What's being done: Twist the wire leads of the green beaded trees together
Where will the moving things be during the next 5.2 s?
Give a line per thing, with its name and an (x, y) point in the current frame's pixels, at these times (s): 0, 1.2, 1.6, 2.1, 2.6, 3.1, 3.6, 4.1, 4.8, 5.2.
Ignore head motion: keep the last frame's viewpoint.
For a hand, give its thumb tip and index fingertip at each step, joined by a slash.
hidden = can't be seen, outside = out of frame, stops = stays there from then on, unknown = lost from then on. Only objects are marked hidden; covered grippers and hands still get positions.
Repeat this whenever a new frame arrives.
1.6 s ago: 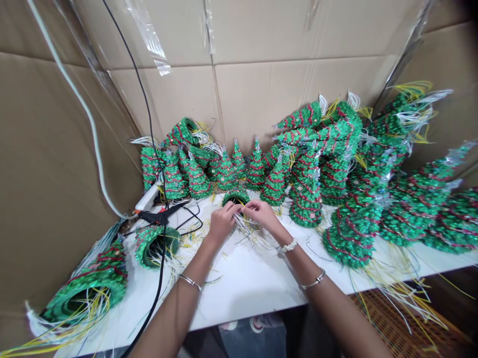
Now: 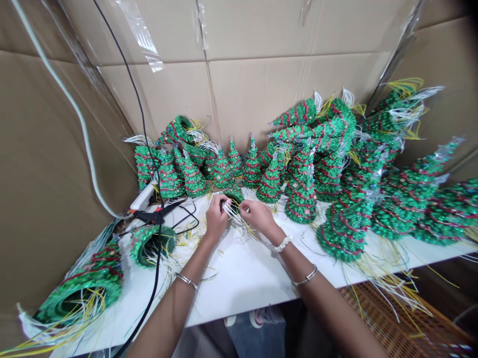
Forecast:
green beaded tree with white and yellow wire leads: (232, 197) (232, 199) (229, 198) (226, 199) (223, 200) (228, 199) stops
left hand: (229, 201)/(229, 201) (228, 202)/(228, 204) (225, 198)/(223, 200) (217, 195)/(215, 197) (208, 191)/(205, 194) (223, 195)/(221, 197) (226, 197)/(224, 200) (222, 198)/(223, 199) (226, 198)/(226, 200) (223, 195)/(219, 203)
right hand: (242, 210)/(239, 210) (227, 220)/(223, 227) (229, 218)/(228, 229) (228, 220)/(224, 226) (234, 224)/(223, 224) (233, 213)/(227, 207) (232, 209)/(223, 197) (228, 211)/(220, 196) (226, 208)/(221, 199) (223, 205)/(220, 210)

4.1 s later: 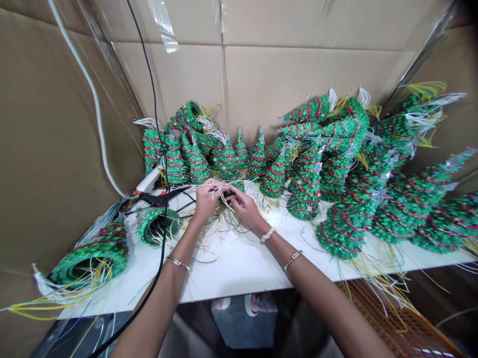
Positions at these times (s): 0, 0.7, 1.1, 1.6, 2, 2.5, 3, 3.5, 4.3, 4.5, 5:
left hand: (228, 187)/(228, 188) (231, 187)/(230, 190) (229, 184)/(224, 192) (233, 189)/(232, 189) (234, 189)/(232, 189) (223, 181)/(222, 181) (221, 180)/(220, 184) (209, 177)/(208, 181) (203, 175)/(200, 177) (195, 173)/(193, 177) (217, 178)/(215, 179)
right hand: (231, 200)/(225, 185) (230, 197)/(225, 188) (227, 194)/(223, 199) (234, 190)/(232, 198) (234, 190)/(232, 197) stops

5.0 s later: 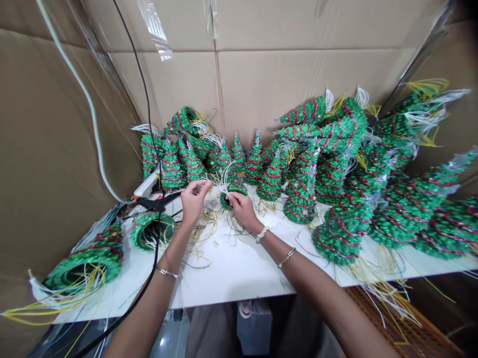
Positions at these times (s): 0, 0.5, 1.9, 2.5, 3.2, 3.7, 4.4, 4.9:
left hand: (211, 183)/(209, 184) (207, 181)/(206, 185) (221, 194)/(221, 193) (217, 190)/(216, 191) (192, 180)/(191, 184) (208, 184)/(206, 182) (210, 186)/(210, 186) (204, 184)/(203, 185)

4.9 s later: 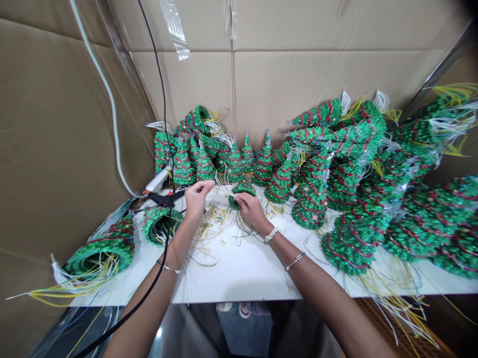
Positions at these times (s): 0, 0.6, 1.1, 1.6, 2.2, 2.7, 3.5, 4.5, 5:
left hand: (214, 183)/(213, 184) (212, 182)/(209, 183) (199, 176)/(196, 180) (218, 183)/(218, 185) (210, 181)/(209, 183) (185, 174)/(184, 177) (189, 174)/(186, 176) (211, 184)/(207, 184) (210, 180)/(210, 179)

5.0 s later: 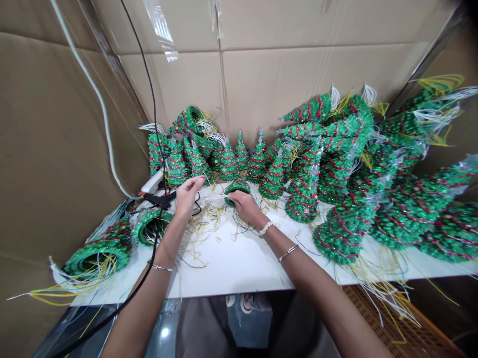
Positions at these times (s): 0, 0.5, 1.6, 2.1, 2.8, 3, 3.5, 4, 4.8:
left hand: (203, 179)/(203, 178) (207, 180)/(207, 179) (220, 188)/(220, 188) (227, 192)/(227, 193) (227, 191)/(226, 192) (229, 189)/(226, 190) (232, 188)/(230, 189) (227, 186)/(227, 188) (223, 185)/(222, 186)
right hand: (231, 198)/(225, 200) (231, 199)/(225, 201) (233, 192)/(230, 197) (232, 194)/(228, 199) (242, 186)/(238, 191) (244, 186)/(243, 192) (233, 190)/(231, 195) (235, 189)/(235, 193) (231, 192)/(231, 196)

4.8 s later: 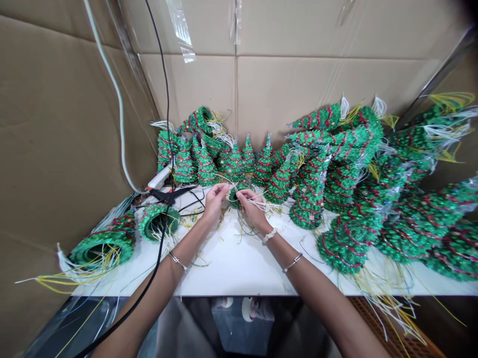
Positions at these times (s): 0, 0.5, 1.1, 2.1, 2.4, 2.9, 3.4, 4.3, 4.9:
right hand: (238, 193)/(236, 197) (238, 192)/(237, 196) (236, 195)/(234, 198) (237, 194)/(240, 203) (242, 191)/(238, 191) (238, 193)/(234, 188) (239, 199)/(231, 189) (241, 202)/(230, 193) (244, 187)/(240, 200)

